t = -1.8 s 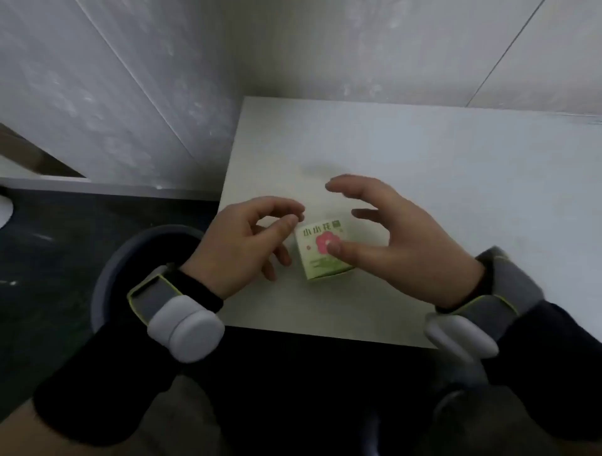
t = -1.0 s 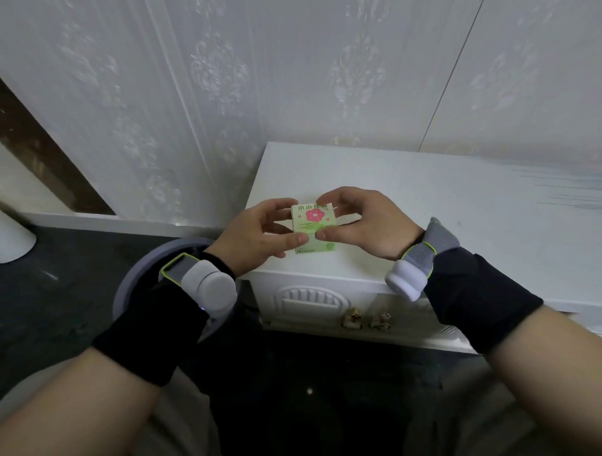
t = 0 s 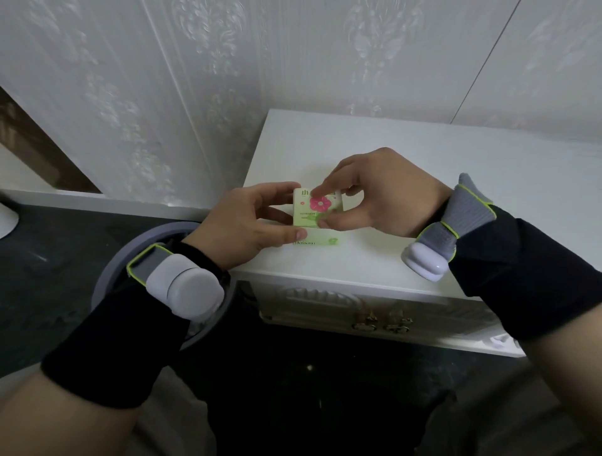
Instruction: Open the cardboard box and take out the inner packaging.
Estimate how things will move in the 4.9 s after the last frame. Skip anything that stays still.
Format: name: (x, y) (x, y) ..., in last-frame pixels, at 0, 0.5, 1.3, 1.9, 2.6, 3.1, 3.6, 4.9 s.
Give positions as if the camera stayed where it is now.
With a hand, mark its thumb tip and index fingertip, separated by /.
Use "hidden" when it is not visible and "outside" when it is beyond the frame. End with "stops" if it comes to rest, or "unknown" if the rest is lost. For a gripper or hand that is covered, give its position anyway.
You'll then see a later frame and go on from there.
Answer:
small green cardboard box with pink flower: (317, 216) (319, 221) (316, 222) (316, 231) (321, 229) stops
left hand: (305, 235)/(303, 186) (306, 241)/(305, 191) (303, 241)/(304, 194) (307, 243)/(308, 195) (311, 248)/(310, 198) (312, 242)/(309, 197) (319, 226)/(311, 192) (294, 228)/(311, 188)
right hand: (315, 220)/(307, 199) (314, 228)/(305, 203) (312, 227)/(306, 202) (310, 209)/(310, 206) (339, 148)/(342, 177) (341, 153)/(341, 185) (323, 229)/(327, 190) (318, 217)/(301, 206)

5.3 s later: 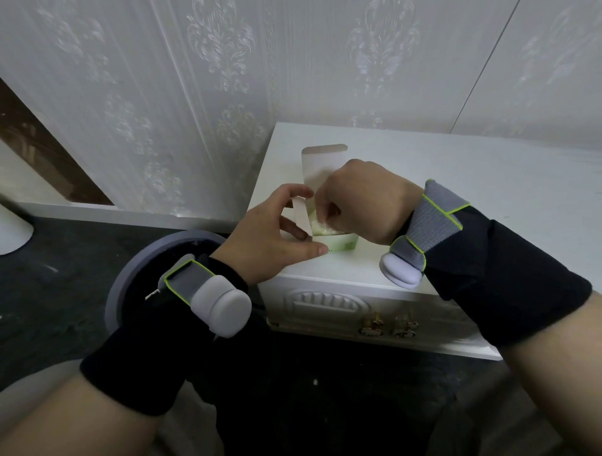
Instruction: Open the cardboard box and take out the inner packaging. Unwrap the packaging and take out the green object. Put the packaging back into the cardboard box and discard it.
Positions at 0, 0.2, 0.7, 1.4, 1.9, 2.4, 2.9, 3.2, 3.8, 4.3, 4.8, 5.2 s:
small green cardboard box with pink flower: (331, 232) (331, 232) (333, 225) (343, 172) stops
clear plastic wrap: (323, 224) (324, 222) (339, 187) (370, 245) (356, 246) (354, 240) (362, 250) (353, 267) (349, 275) (358, 255) (381, 247) (379, 214)
green flower-shaped object: hidden hidden (338, 194) (366, 249) (363, 241) (363, 241) (363, 241) (363, 241) (363, 237) (454, 211) (484, 228) (484, 228)
left hand: (329, 248)/(317, 194) (327, 245)/(315, 194) (324, 241)/(315, 192) (320, 173)/(308, 156) (350, 235)/(348, 221) (317, 218)/(327, 202) (362, 252)/(347, 198) (344, 282)/(331, 213) (346, 274)/(331, 225) (333, 248)/(331, 233) (347, 231)/(351, 227) (367, 213)/(369, 200)
right hand: (329, 208)/(318, 215) (331, 208)/(319, 213) (349, 167)/(336, 172) (364, 220)/(351, 217) (365, 230)/(367, 214) (417, 213)/(393, 197) (378, 225)/(366, 224) (406, 253)/(399, 254) (355, 257)/(355, 212) (437, 225)/(440, 190) (452, 225)/(451, 192) (361, 230)/(356, 208)

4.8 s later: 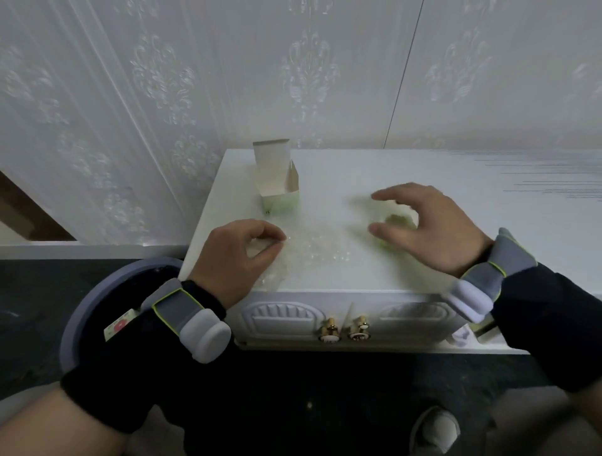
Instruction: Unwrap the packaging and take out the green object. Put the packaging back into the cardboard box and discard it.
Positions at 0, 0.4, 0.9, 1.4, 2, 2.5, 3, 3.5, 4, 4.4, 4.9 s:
small green cardboard box with pink flower: (279, 191) (279, 191) (279, 191) (279, 194) (287, 219) (278, 234) (278, 236) (248, 229) (75, 281) (115, 332) hidden
clear plastic wrap: (303, 254) (294, 226) (274, 172) hidden hidden hidden hidden hidden hidden hidden hidden
left hand: (281, 243)/(284, 239) (296, 226)/(294, 214) (269, 192)/(244, 165) (278, 197)/(267, 175) (282, 223)/(286, 195) (272, 239)/(266, 208) (268, 238)/(267, 225) (236, 235)/(234, 217) (65, 288)/(63, 269) (81, 322)/(82, 304) (168, 217)/(173, 213)
right hand: (369, 229)/(369, 201) (286, 241)/(285, 221) (277, 150)/(276, 146) (272, 176)/(276, 185) (287, 206)/(295, 157) (282, 215)/(280, 216) (287, 237)/(281, 222) (267, 226)/(257, 209) (89, 266)/(99, 252) (110, 300)/(129, 283) (227, 185)/(235, 170)

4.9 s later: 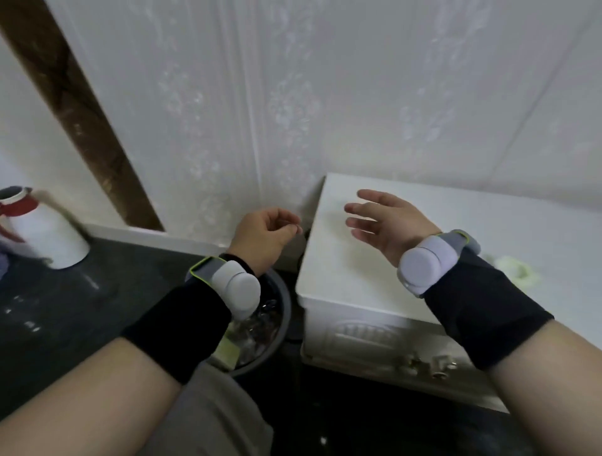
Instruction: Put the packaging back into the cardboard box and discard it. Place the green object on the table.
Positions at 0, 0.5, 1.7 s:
green flower-shaped object: (515, 273) (515, 273) (370, 260)
left hand: (292, 230)/(298, 226) (355, 261)/(359, 255) (318, 253)/(326, 249)
right hand: (353, 209)/(354, 196) (501, 259)/(507, 242) (356, 253)/(361, 232)

